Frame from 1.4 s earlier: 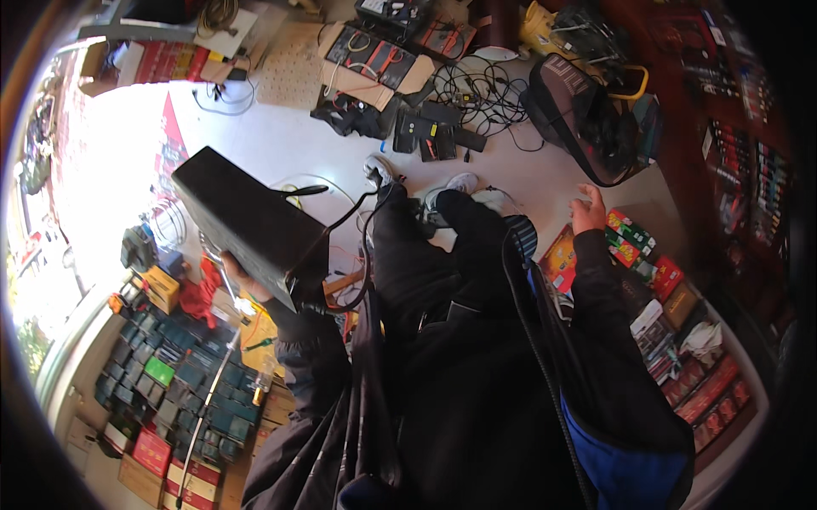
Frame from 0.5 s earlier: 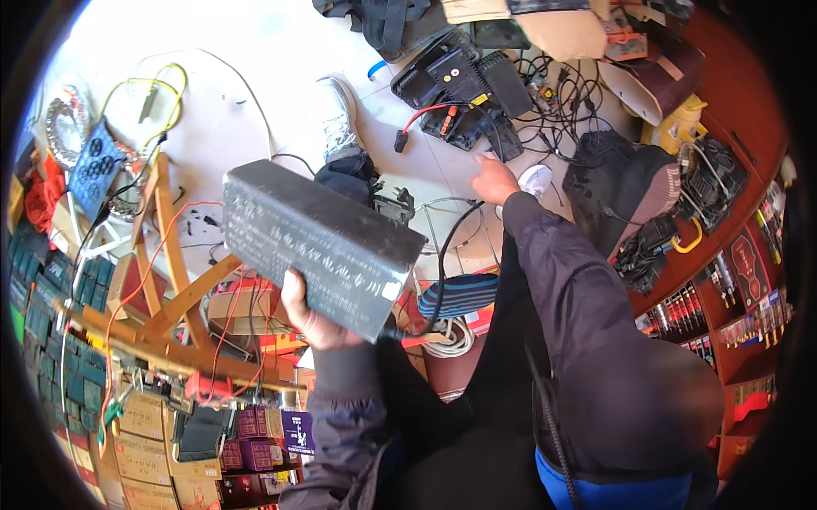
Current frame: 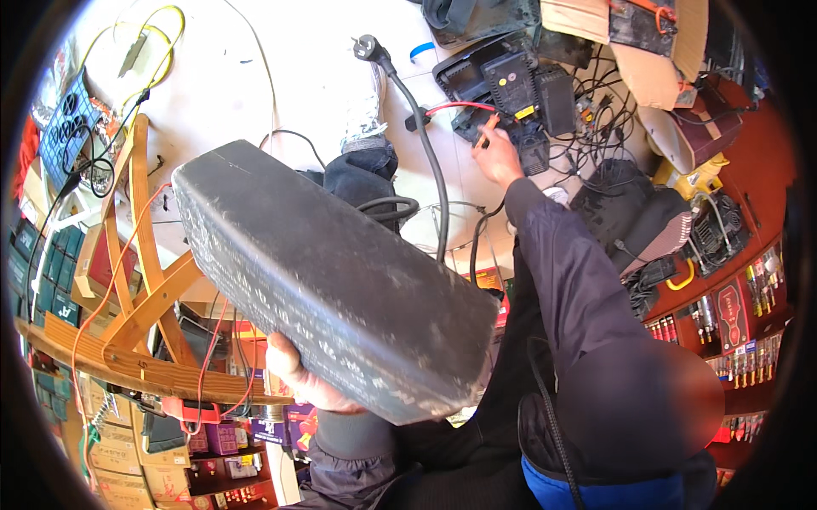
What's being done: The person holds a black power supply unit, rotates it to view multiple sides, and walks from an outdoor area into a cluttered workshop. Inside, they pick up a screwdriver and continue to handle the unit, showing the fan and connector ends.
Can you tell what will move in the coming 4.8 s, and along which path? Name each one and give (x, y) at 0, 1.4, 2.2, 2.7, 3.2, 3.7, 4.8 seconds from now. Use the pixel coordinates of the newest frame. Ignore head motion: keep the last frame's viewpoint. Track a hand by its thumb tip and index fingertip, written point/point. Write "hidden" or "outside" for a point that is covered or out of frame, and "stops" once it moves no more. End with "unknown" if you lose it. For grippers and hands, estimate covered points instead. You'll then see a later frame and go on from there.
black power supply unit with cables: (334, 283) outside hidden hidden hidden hidden hidden
left hand: (251, 346)/(287, 274) outside unknown

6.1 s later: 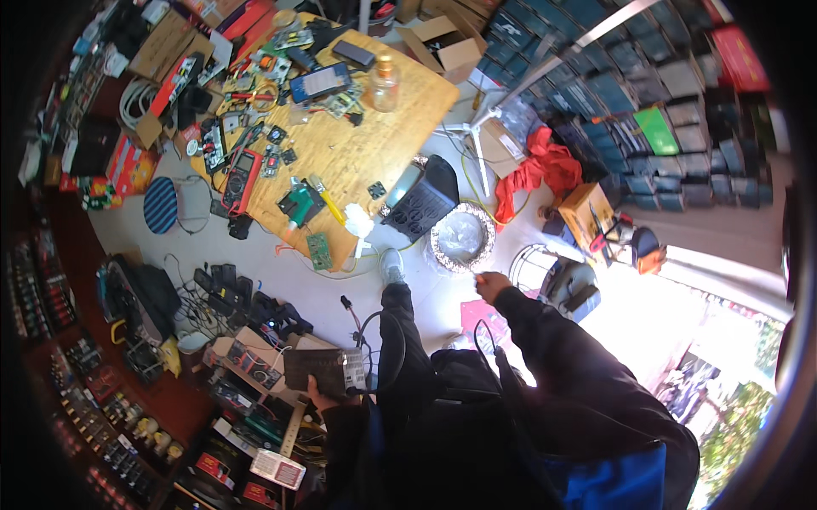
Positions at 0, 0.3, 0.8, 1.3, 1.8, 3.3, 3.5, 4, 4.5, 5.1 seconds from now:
black power supply unit with cables: (324, 371) (363, 376) (573, 374) (684, 402) (669, 450) (620, 467) (614, 469) (613, 469) (618, 462) (601, 473)
orange and black screwdriver: (476, 275) (535, 336) (566, 431) (571, 476) (589, 503) (601, 487) (597, 488) (597, 488) (605, 480) (592, 483)
left hand: (308, 377)/(326, 361) (345, 382)/(365, 365) (582, 377)/(576, 359) (683, 410)/(690, 392) (677, 446)/(672, 449) (626, 467)/(620, 466) (620, 469)/(615, 468) (618, 470)/(613, 468) (622, 464)/(617, 462) (604, 475)/(600, 472)
right hand: (474, 280)/(477, 286) (528, 344)/(528, 339) (560, 435)/(564, 431) (569, 478)/(565, 477) (584, 506)/(583, 504) (596, 491)/(595, 489) (593, 492)/(591, 491) (593, 492)/(592, 490) (601, 481)/(603, 483) (587, 488)/(591, 482)

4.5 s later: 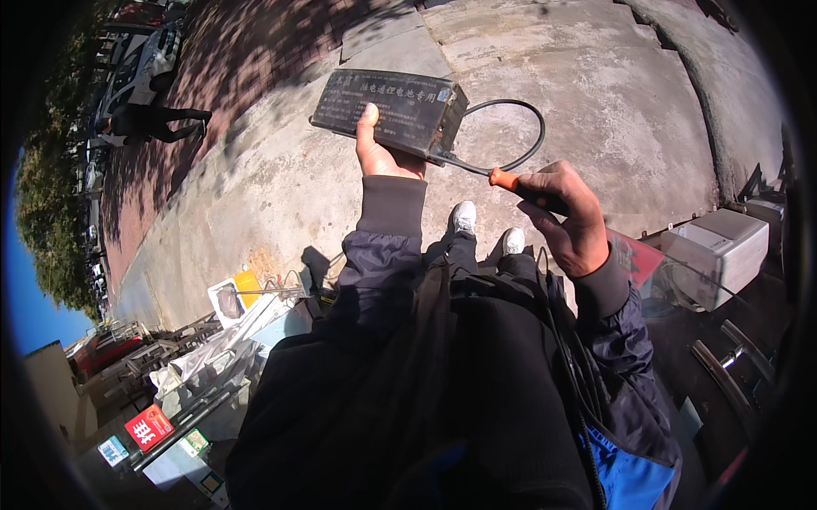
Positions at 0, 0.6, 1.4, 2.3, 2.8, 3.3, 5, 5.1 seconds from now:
black power supply unit with cables: (389, 112) (470, 60) (518, 50) (519, 47) (506, 54) (496, 61) stops
orange and black screwdriver: (502, 178) (551, 148) (559, 92) (543, 95) (530, 99) (523, 106) (530, 106) (530, 105)
left hand: (370, 104)/(391, 99) (465, 50)/(470, 50) (520, 43)/(518, 50) (521, 42)/(520, 40) (508, 48)/(508, 46) (500, 56)/(499, 55) stops
right hand: (524, 212)/(523, 180) (582, 151)/(550, 152) (570, 96)/(575, 94) (550, 99)/(544, 98) (530, 107)/(533, 97) (533, 109)/(529, 109) (536, 113)/(545, 110) (536, 113)/(547, 110)

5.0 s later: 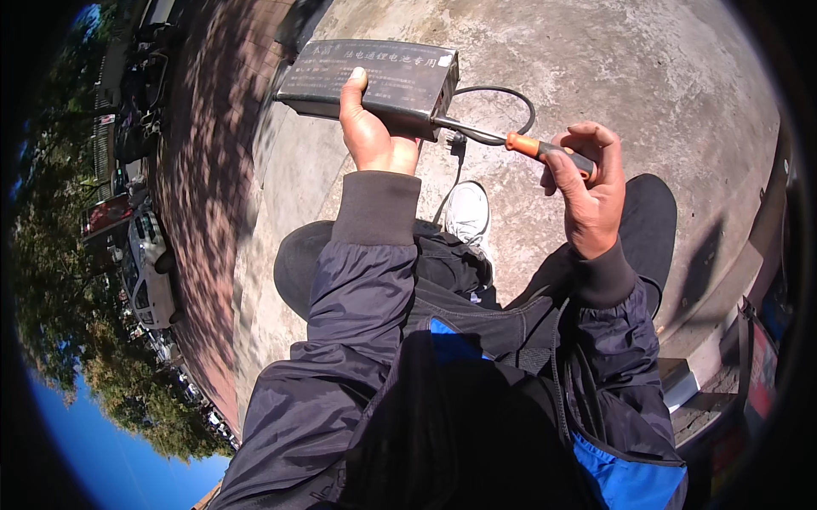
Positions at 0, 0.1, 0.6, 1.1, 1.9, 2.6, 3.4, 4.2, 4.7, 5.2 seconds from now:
black power supply unit with cables: (368, 84) (368, 88) (368, 88) (374, 85) (380, 87) (385, 88) (411, 94) (411, 87) (403, 77) (405, 82)
orange and black screwdriver: (518, 143) (519, 140) (518, 145) (530, 140) (538, 139) (586, 120) (575, 111) (578, 126) (576, 139) (570, 135)
left hand: (363, 70)/(370, 63) (360, 72)/(370, 66) (358, 75)/(369, 69) (365, 71)/(374, 63) (371, 72)/(380, 65) (372, 75)/(385, 68) (386, 79)/(407, 74) (396, 78)/(405, 71) stops
right hand: (550, 157)/(564, 125) (549, 161)/(571, 124) (549, 155)/(553, 131) (572, 170)/(577, 120) (590, 162)/(591, 115) (615, 140)/(618, 122) (611, 133)/(608, 118) (611, 133)/(591, 140) (612, 146)/(569, 148) (587, 160)/(572, 144)

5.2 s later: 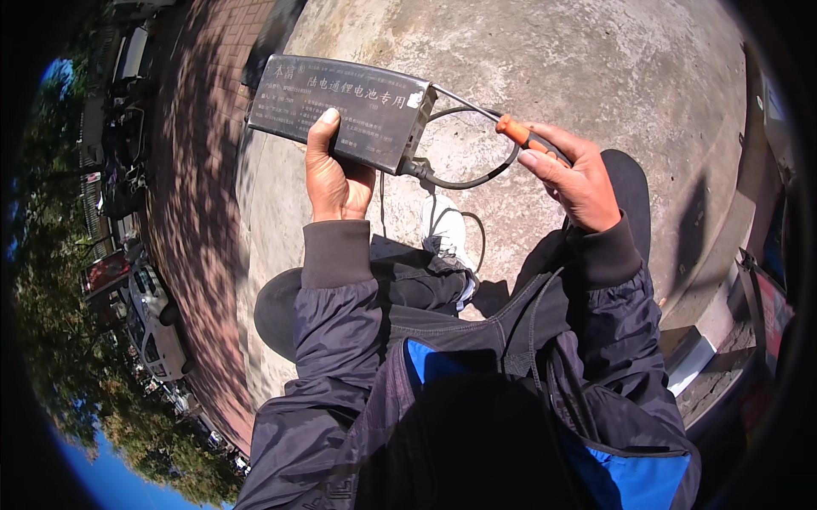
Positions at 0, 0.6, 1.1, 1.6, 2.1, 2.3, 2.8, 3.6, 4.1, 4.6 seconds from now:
black power supply unit with cables: (342, 112) (339, 104) (349, 110) (341, 109) (355, 119) (348, 118) (361, 125) (328, 118) (330, 112) (349, 117)
orange and black screwdriver: (509, 127) (513, 134) (519, 134) (516, 131) (517, 118) (599, 103) (579, 81) (679, 103) (666, 100) (624, 104)
left hand: (332, 113)/(340, 101) (327, 109)/(338, 96) (333, 113)/(347, 98) (336, 115)/(346, 101) (334, 115)/(347, 103) (301, 120)/(342, 97) (299, 120)/(354, 92) (269, 140)/(310, 109) (276, 139)/(318, 112) (309, 122)/(342, 108)
right hand: (529, 149)/(515, 136) (545, 140)/(505, 158) (548, 140)/(514, 149) (530, 149)/(517, 132) (547, 129)/(514, 148) (574, 113)/(569, 118) (551, 86)/(536, 71) (651, 91)/(640, 66) (638, 94)/(630, 74) (590, 100)/(580, 100)

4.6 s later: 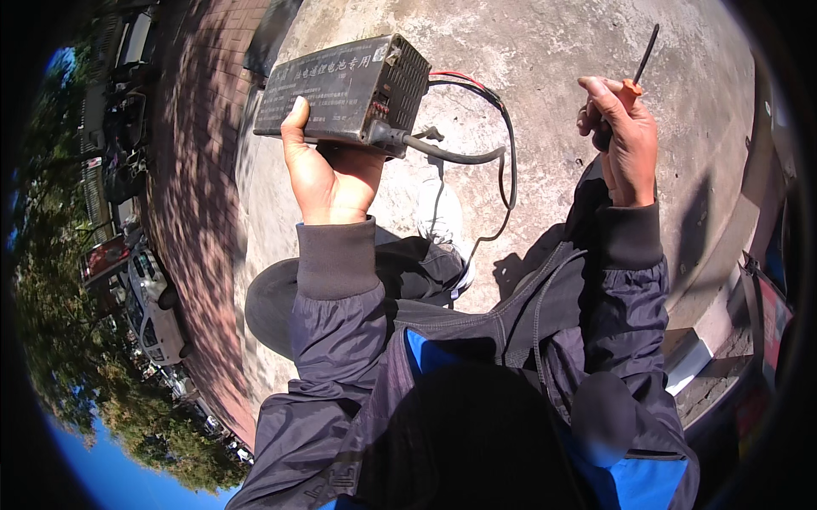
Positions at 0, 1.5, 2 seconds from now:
black power supply unit with cables: (342, 96) (489, 118) (502, 130)
orange and black screwdriver: (629, 92) (540, 65) (549, 70)
left hand: (301, 100)/(336, 87) (495, 177)/(445, 79) (501, 180)/(465, 94)
right hand: (594, 85)/(584, 85) (507, 172)/(510, 96) (507, 162)/(510, 91)

